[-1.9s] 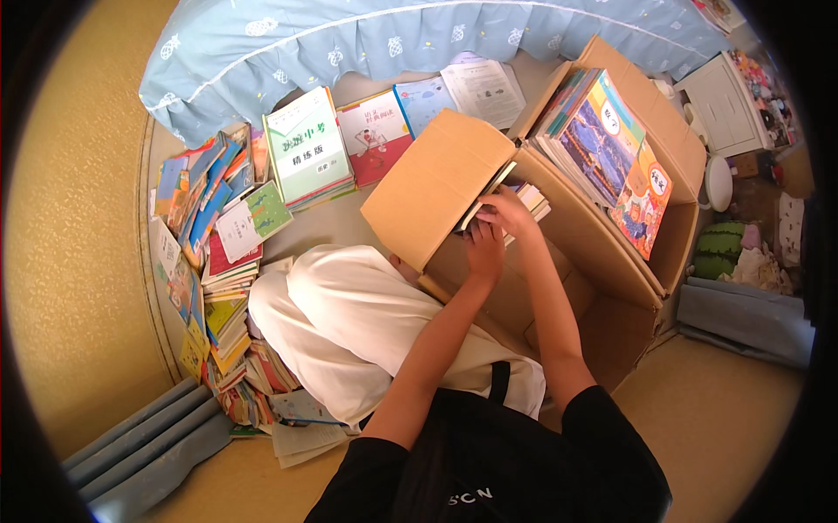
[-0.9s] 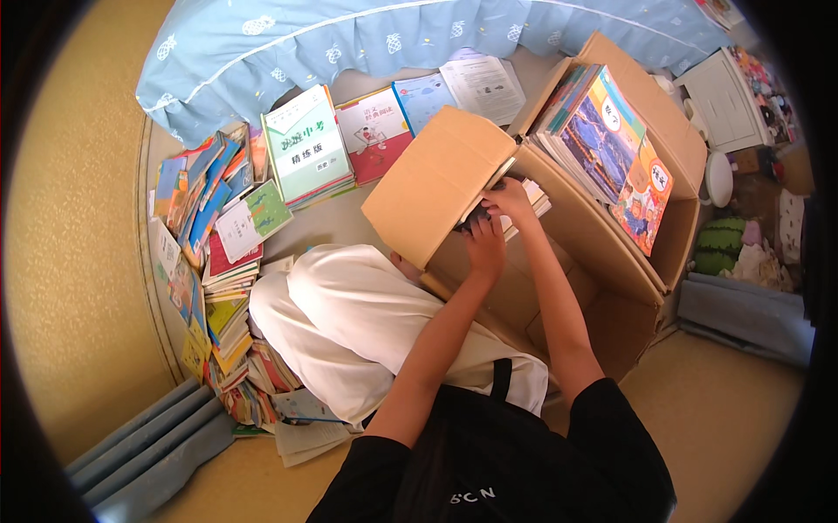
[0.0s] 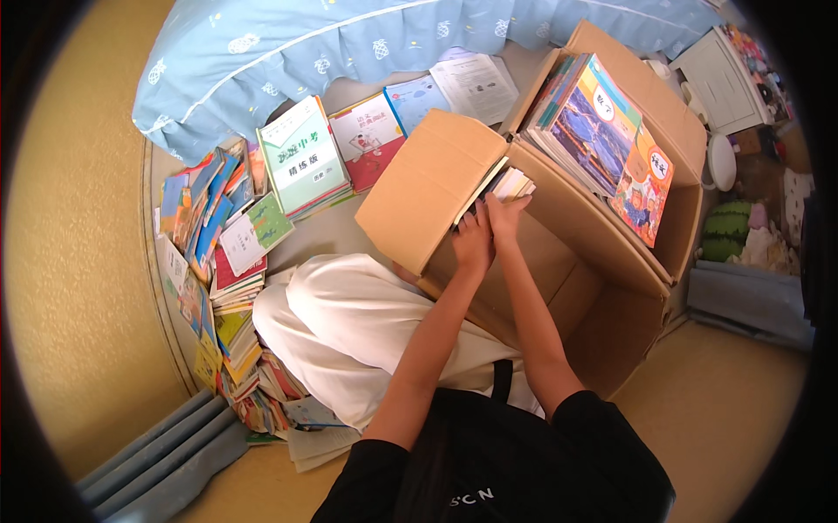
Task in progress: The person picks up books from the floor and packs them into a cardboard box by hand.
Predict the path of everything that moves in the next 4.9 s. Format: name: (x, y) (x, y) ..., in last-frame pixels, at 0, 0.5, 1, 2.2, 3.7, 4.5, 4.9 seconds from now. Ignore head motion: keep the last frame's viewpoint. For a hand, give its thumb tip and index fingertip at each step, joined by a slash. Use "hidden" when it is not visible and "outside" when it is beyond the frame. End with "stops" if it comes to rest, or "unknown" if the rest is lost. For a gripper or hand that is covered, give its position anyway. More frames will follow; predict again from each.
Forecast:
bunch of small paperback books: (504, 194) (496, 189) (502, 195) (485, 196) (490, 196) (482, 221) (496, 212)
left hand: (487, 228)/(476, 201) (485, 228)/(472, 195) (493, 225)/(485, 210) (474, 234)/(473, 225) (470, 231)/(471, 236) (231, 363)/(257, 324) (205, 370)/(210, 356)
right hand: (487, 194)/(529, 196) (482, 195)/(530, 187) (492, 198)/(534, 188) (490, 194)/(522, 186) (498, 223)/(504, 219) (421, 282)/(411, 271) (208, 306)/(214, 301)

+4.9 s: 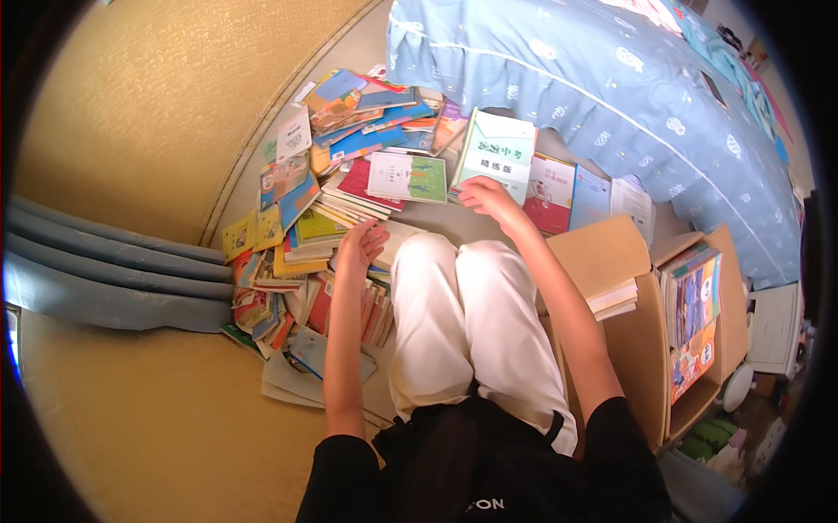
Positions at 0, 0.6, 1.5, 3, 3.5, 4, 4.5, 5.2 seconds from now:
green and white storybook with dancing figures: (407, 178) (407, 178) (404, 167) (423, 134) (536, 197) (591, 290) (600, 300) (628, 315)
left hand: (364, 226)/(375, 220) (365, 166)/(366, 167) (371, 156)/(370, 156) (384, 146)/(377, 137) (516, 295)/(482, 222) (575, 320)/(578, 293) (611, 338)/(614, 314) (656, 345)/(658, 326)
right hand: (469, 184)/(463, 185) (419, 175)/(422, 181) (426, 167)/(423, 171) (482, 149)/(478, 145) (636, 244)/(639, 220) (682, 316)/(684, 289) (693, 329)/(701, 310) (673, 359)/(673, 344)

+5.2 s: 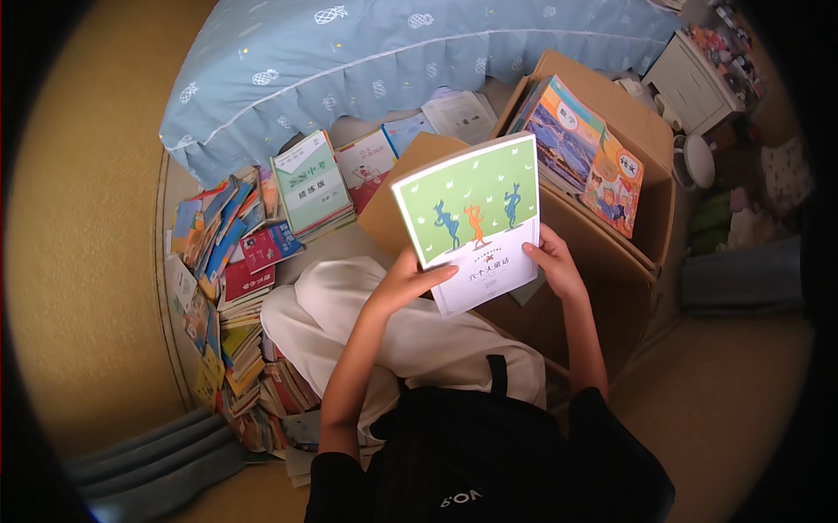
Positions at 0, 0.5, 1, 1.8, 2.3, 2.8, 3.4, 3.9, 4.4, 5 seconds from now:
green and white storybook with dancing figures: (474, 228) (486, 210) (516, 195) (450, 169) (423, 177) (441, 181) (464, 179) (460, 173) (468, 174) (504, 174)
bunch of small paperback books: (486, 204) (486, 204) (486, 204) (486, 204) (486, 200) (488, 206) (488, 205) (487, 200) (497, 195) (519, 206)
small teal and pale green book: (528, 289) (528, 289) (529, 262) (519, 230) (490, 207) (491, 211) hidden hidden hidden hidden
left hand: (454, 265)/(451, 239) (474, 243)/(475, 233) (494, 223)/(490, 217) (454, 204)/(448, 195) (429, 215)/(425, 206) (433, 225)/(431, 220) (444, 231)/(442, 202) (444, 227)/(439, 200) (449, 215)/(443, 190) (476, 211)/(479, 183)
right hand: (527, 245)/(518, 228) (548, 228)/(540, 227) (537, 266)/(533, 268) (544, 235)/(547, 232) (486, 211)/(495, 205) (490, 214)/(500, 208) (490, 208)/(489, 206) (465, 221)/(465, 196) (471, 216)/(466, 194) (484, 226)/(485, 204)

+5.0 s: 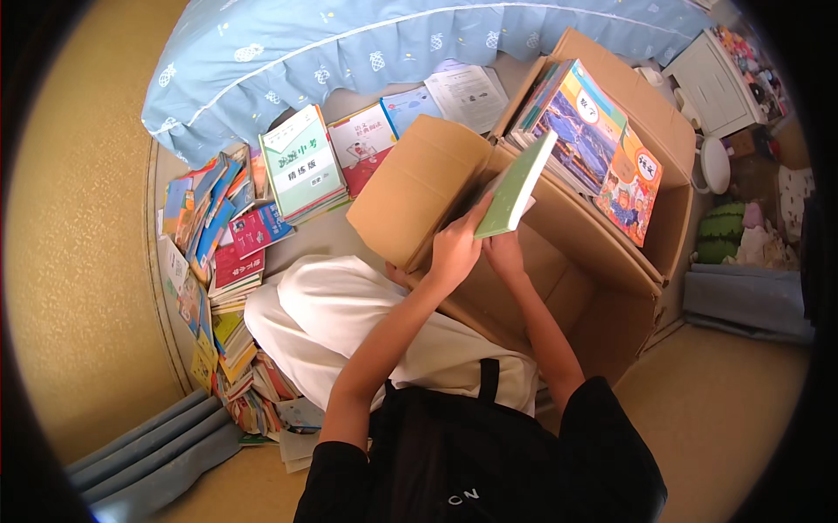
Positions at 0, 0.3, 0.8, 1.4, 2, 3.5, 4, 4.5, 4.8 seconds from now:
green and white storybook with dancing figures: (516, 187) (509, 190) (490, 197) (484, 185) (480, 189) (471, 190) (470, 184) (460, 185) (459, 186)
bunch of small paperback books: (526, 207) (518, 207) (516, 199) (506, 192) (501, 202) (492, 204) (487, 190) (474, 189) (474, 195)
left hand: (478, 228)/(484, 196) (481, 223)/(486, 194) (478, 223)/(464, 198) (473, 208)/(467, 198) (463, 211)/(460, 216) (459, 212)/(451, 205) (460, 206)/(456, 201) (451, 205)/(449, 211) (450, 210)/(447, 215)
right hand: (486, 234)/(488, 209) (494, 236)/(491, 210) (497, 234)/(496, 208) (488, 227)/(486, 201) (502, 211)/(530, 218) (490, 209)/(528, 193) (473, 194)/(509, 181) (466, 190)/(509, 189) (482, 200)/(501, 196)

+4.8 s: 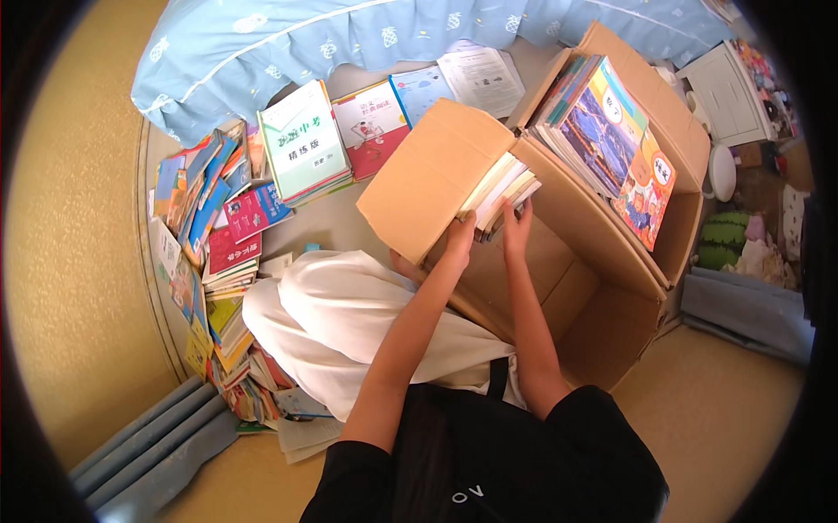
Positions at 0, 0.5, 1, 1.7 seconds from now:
green and white storybook with dancing figures: (484, 184) (484, 192) (470, 218) hidden
bunch of small paperback books: (504, 197) (504, 206) (487, 240) (359, 370)
left hand: (474, 210)/(469, 213) (479, 228)/(472, 227) (479, 263)/(476, 257) (176, 313)/(183, 294)
right hand: (508, 201)/(524, 196) (515, 218)/(522, 212) (520, 242)/(511, 235) (219, 311)/(224, 310)

